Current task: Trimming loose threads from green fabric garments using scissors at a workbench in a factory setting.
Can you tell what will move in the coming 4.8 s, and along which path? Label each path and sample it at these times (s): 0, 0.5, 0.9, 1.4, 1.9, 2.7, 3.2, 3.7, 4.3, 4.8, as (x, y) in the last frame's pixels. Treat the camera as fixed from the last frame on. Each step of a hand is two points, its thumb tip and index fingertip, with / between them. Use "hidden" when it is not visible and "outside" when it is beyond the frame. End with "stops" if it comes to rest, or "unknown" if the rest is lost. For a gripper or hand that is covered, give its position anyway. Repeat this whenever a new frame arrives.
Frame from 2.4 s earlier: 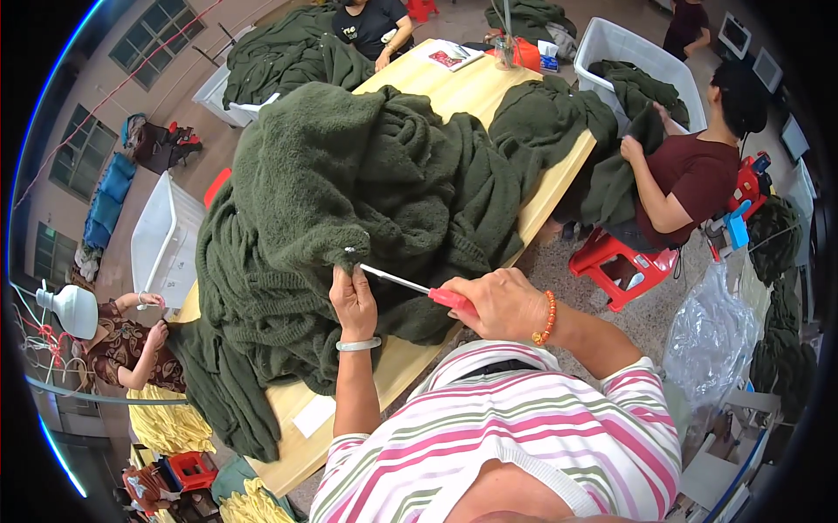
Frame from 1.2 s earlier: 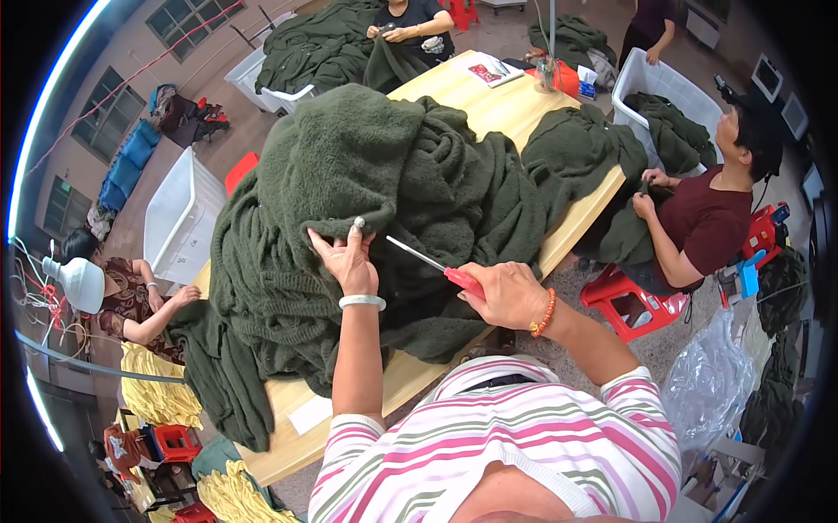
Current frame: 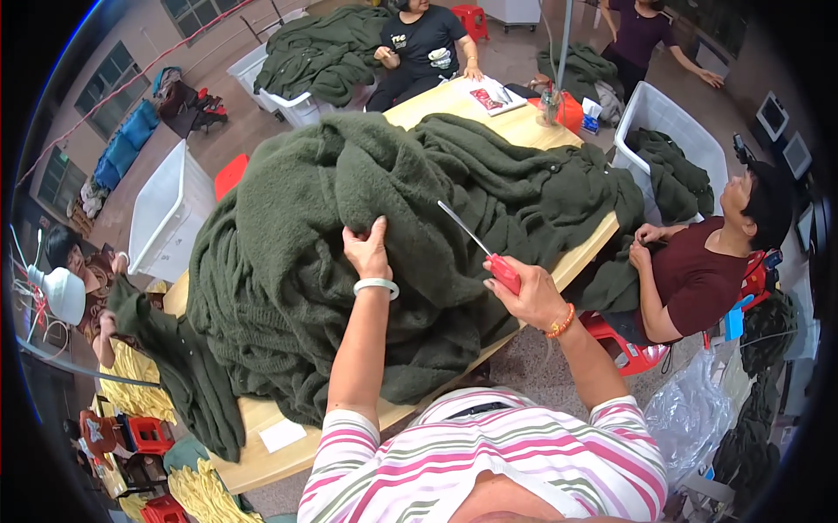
red-handled tool with long metal tip: (491, 258) (514, 214) (498, 216) (520, 234) (487, 254) (337, 162) (464, 202) (480, 259) (469, 173) (448, 245)
green knit cardigan with white tag: (393, 229) (444, 228) (457, 229) (461, 232) (388, 259) (386, 249) (362, 261) (377, 274) (386, 272) (370, 286)
left hand: (382, 216)/(360, 211) (476, 283)/(484, 267) (473, 283)/(456, 259) (448, 256)/(446, 249) (256, 482)/(237, 464) (221, 404)/(226, 401) (126, 290)/(125, 285) (198, 291)/(191, 278) (306, 235)/(303, 230) (254, 264)/(252, 259)
right hand: (493, 281)/(495, 264) (509, 238)/(518, 222) (496, 243)/(505, 224) (523, 254)/(523, 247) (493, 277)/(486, 270) (362, 179)/(358, 172) (485, 219)/(469, 200) (492, 279)/(483, 258) (476, 198)/(471, 181) (465, 261)/(452, 248)

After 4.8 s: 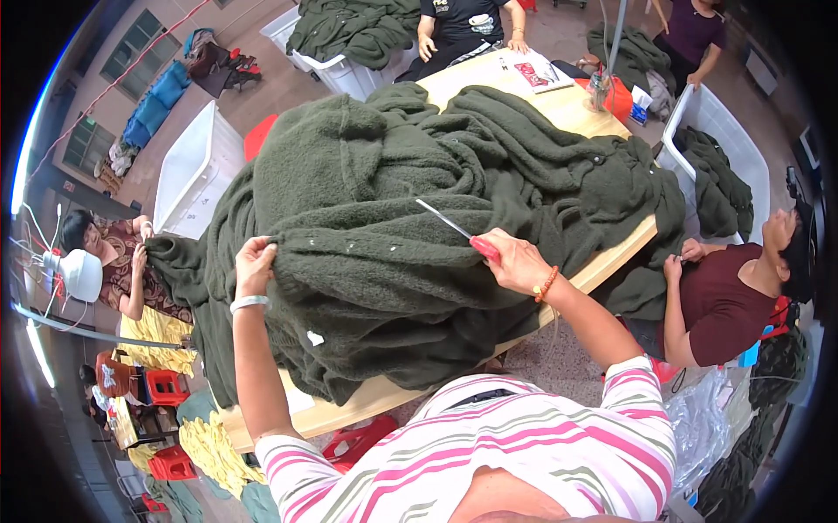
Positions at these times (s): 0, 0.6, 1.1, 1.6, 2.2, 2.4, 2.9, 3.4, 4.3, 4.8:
red-handled tool with long metal tip: (473, 239) (470, 258) (400, 285) (394, 286) (426, 289) (422, 292) (425, 285) (433, 292) (441, 286) (421, 283)
green knit cardigan with white tag: (386, 275) (392, 274) (383, 272) (382, 271) (405, 277) (413, 266) (414, 253) (422, 260) (407, 268) (399, 270)
left hand: (270, 242)/(268, 236) (324, 248)/(315, 231) (326, 248)/(327, 243) (329, 248)/(324, 236) (364, 248)/(365, 237) (364, 247)/(367, 234) (354, 248)/(349, 226) (352, 250)/(345, 226) (362, 237)/(362, 227) (358, 234)/(359, 240)
right hand: (488, 258)/(477, 243) (487, 271)/(474, 251) (436, 299)/(428, 286) (426, 304)/(427, 294) (457, 309)/(456, 298) (457, 315)/(455, 304) (447, 305)/(451, 293) (455, 311)/(456, 299) (459, 305)/(455, 288) (441, 308)/(449, 299)

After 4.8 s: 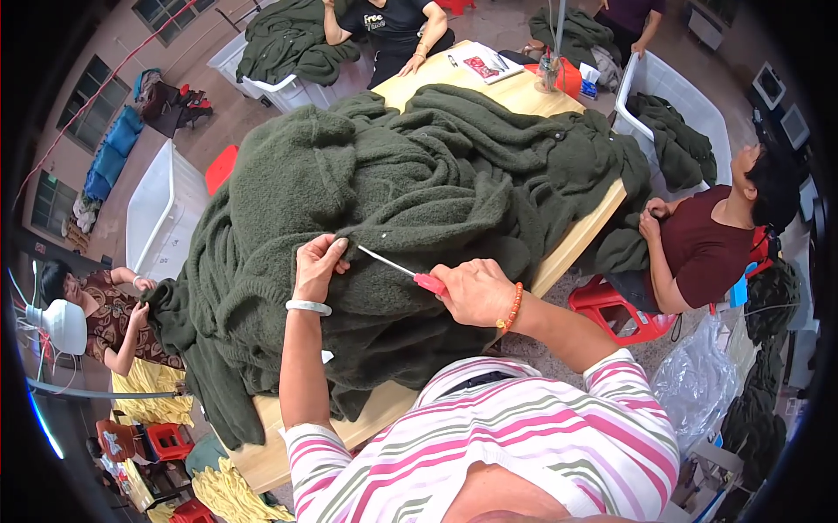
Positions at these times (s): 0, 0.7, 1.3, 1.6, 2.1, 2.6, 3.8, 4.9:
red-handled tool with long metal tip: (416, 276) (475, 279) (455, 288) (450, 290) (472, 275) (456, 287) (445, 293) (472, 290)
green knit cardigan with white tag: (390, 268) (403, 267) (403, 267) (405, 262) (404, 267) (401, 267) (410, 278) (395, 275)
left hand: (344, 239)/(345, 245) (396, 258)/(392, 238) (387, 257)/(383, 240) (385, 259)/(380, 242) (393, 263)/(378, 230) (391, 261)/(388, 246) (387, 267)/(386, 247) (393, 273)/(393, 260)
right hand: (442, 296)/(447, 287) (492, 295)/(488, 279) (481, 301)/(484, 291) (478, 304)/(481, 295) (492, 291)/(492, 280) (482, 301)/(485, 293) (474, 308)/(478, 299) (487, 310)/(485, 295)

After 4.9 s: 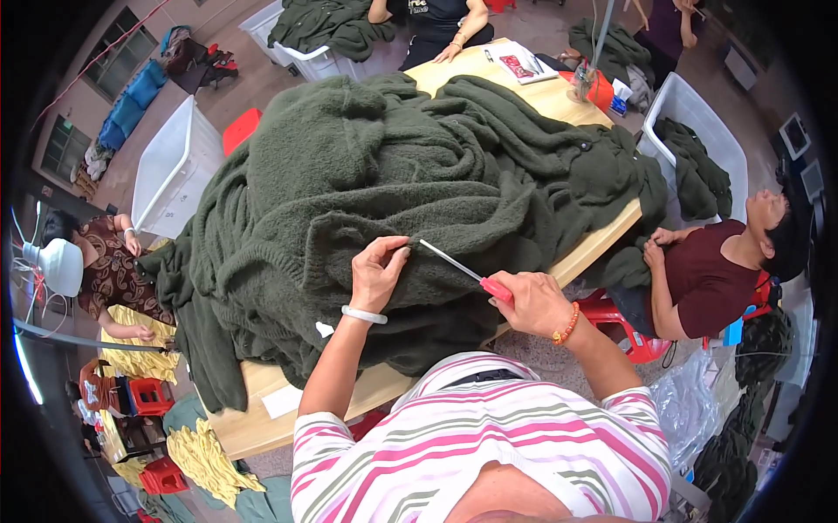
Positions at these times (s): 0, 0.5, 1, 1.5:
red-handled tool with long metal tip: (482, 281) (451, 286) (476, 285) (468, 289)
green knit cardigan with white tag: (406, 255) (392, 268) (370, 282) (360, 307)
left hand: (404, 253)/(406, 240) (360, 240)/(357, 229) (281, 275)/(277, 263) (259, 300)/(259, 287)
right hand: (494, 303)/(494, 288) (470, 308)/(468, 291) (482, 306)/(481, 288) (477, 311)/(474, 294)

